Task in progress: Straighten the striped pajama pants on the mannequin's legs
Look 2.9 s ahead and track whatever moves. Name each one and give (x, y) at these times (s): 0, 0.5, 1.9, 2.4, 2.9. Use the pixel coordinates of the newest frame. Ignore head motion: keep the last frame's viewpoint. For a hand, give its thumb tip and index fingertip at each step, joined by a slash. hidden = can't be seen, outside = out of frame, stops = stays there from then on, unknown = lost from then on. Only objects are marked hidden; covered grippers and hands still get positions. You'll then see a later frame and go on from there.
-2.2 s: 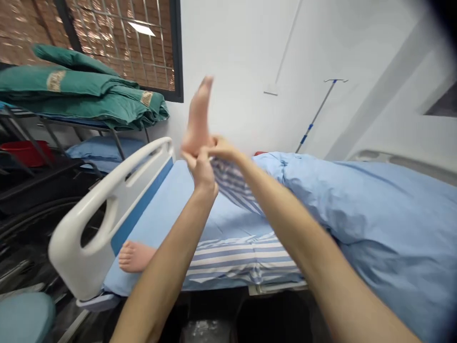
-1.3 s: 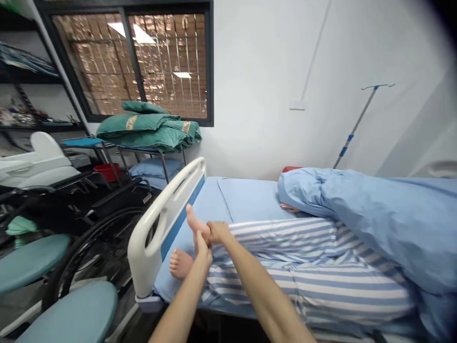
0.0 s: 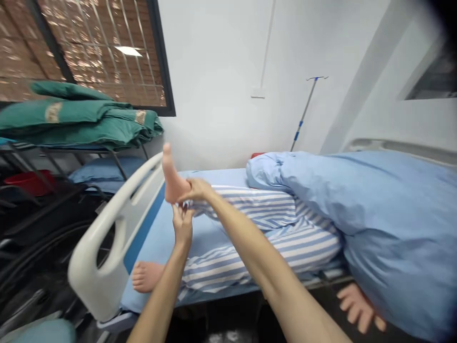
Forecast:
mannequin's right leg in striped pajamas: (243, 202) (247, 219) stops
mannequin's left leg in striped pajamas: (239, 262) (239, 262) (265, 249) (252, 265) (306, 237)
left hand: (194, 209)/(180, 197) (164, 300)/(158, 295) (145, 239)/(161, 227) (156, 286)/(167, 273) (165, 207)/(186, 190)
right hand: (180, 201)/(187, 190) (177, 258)/(178, 243) (182, 242)/(187, 221) (179, 295)/(183, 268) (204, 214)/(206, 191)

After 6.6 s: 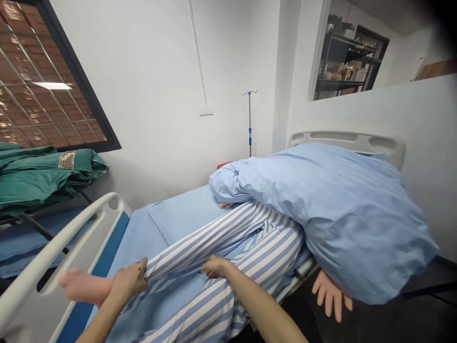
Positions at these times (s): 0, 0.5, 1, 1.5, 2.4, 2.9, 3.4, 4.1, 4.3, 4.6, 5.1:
mannequin's right leg in striped pajamas: (200, 243) (206, 225) (218, 197) (209, 219) (203, 251) (214, 218) (225, 197) (224, 199) (222, 199) (215, 210) (206, 245)
right hand: (204, 269)/(205, 266) (214, 239)/(212, 236) (226, 207)/(225, 205) (217, 227)/(216, 225) (218, 247)/(215, 246) (224, 220)/(221, 217) (233, 202)/(229, 199) (232, 203)/(228, 201) (232, 204)/(227, 202) (225, 216)/(223, 215) (218, 244)/(217, 243)

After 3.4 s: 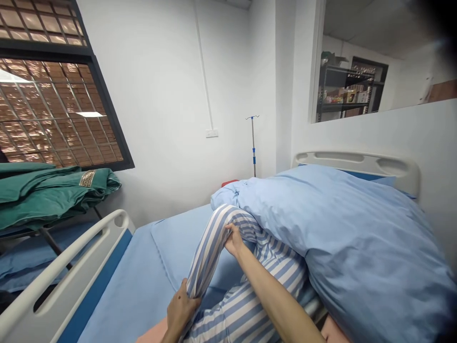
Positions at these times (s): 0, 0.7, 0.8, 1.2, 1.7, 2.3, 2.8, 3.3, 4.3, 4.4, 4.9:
mannequin's right leg in striped pajamas: (220, 220) (219, 223) (217, 222) (210, 234) (198, 272) (200, 276) (210, 235) (216, 222) (207, 237) (204, 245) (202, 268)
left hand: (193, 296)/(188, 278) (203, 278)/(192, 260) (199, 288)/(194, 273) (169, 310)/(170, 284) (130, 341)/(145, 303) outside/(144, 307) (166, 315)/(167, 285) (181, 306)/(182, 287) (151, 313)/(159, 289) (138, 321)/(149, 293) (130, 322)/(139, 301)
right hand: (226, 227)/(223, 224) (226, 228)/(222, 225) (225, 229)/(221, 227) (218, 241)/(216, 240) (211, 271)/(210, 271) (211, 275)/(208, 273) (220, 237)/(216, 236) unknown

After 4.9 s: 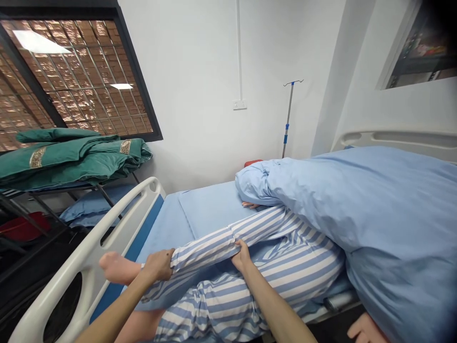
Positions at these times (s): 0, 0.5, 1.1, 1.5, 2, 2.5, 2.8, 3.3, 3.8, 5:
mannequin's right leg in striped pajamas: (228, 240) (226, 240) (218, 249) stops
mannequin's left leg in striped pajamas: (236, 298) (236, 298) (236, 298) (239, 298) (240, 297) (238, 293) (243, 292) (258, 270) (271, 243) (288, 259)
left hand: (168, 270)/(174, 255) (175, 263)/(181, 250) (183, 333)/(192, 290) (158, 340)/(171, 301) (176, 339)/(188, 303) (160, 332)/(173, 302) (156, 340)/(171, 306) (181, 341)/(187, 306) (233, 319)/(230, 295) (228, 326)/(226, 293)
right hand: (235, 243)/(232, 239) (231, 248)/(230, 243) (230, 251)/(233, 249) (253, 340)/(251, 329) outside outside/(258, 330) (259, 327)/(257, 311) (280, 319)/(277, 306) (296, 288)/(292, 276) (304, 307)/(296, 292)

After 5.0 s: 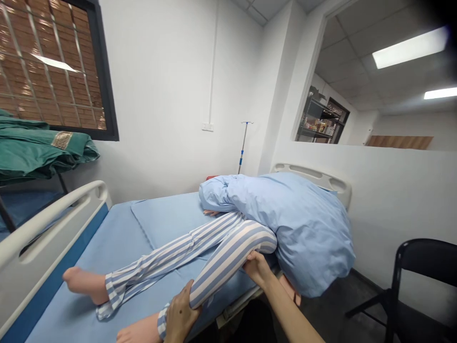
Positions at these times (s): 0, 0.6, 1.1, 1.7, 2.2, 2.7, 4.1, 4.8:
mannequin's left leg in striped pajamas: (239, 244) (209, 282) (205, 286) (223, 244) (240, 224) (232, 236) (208, 278) (213, 269)
left hand: (192, 305)/(191, 280) outside/(138, 316) outside/(138, 315) (164, 308)/(166, 282) (201, 281)/(199, 264) (187, 291)/(189, 270) (129, 332)/(140, 302) (133, 332)/(141, 299)
right hand: (248, 259)/(244, 250) (215, 299)/(215, 291) (212, 303)/(212, 295) (233, 267)/(233, 254) (248, 240)/(246, 231) (239, 250)/(235, 237) (211, 295)/(204, 288) (215, 287)/(210, 280)

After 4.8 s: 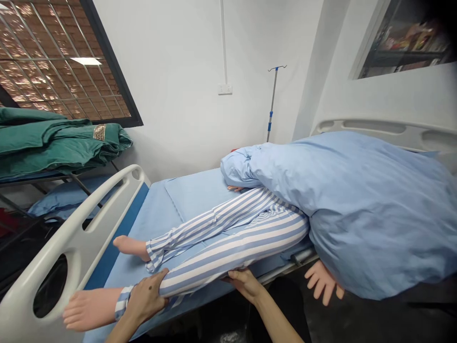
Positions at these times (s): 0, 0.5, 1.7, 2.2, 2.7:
mannequin's left leg in striped pajamas: (232, 252) (258, 209) (239, 233) (234, 250) (231, 256)
right hand: (231, 274)/(227, 265) (260, 236)/(256, 224) (238, 255)/(235, 245) (231, 270)/(230, 263) (230, 277)/(228, 268)

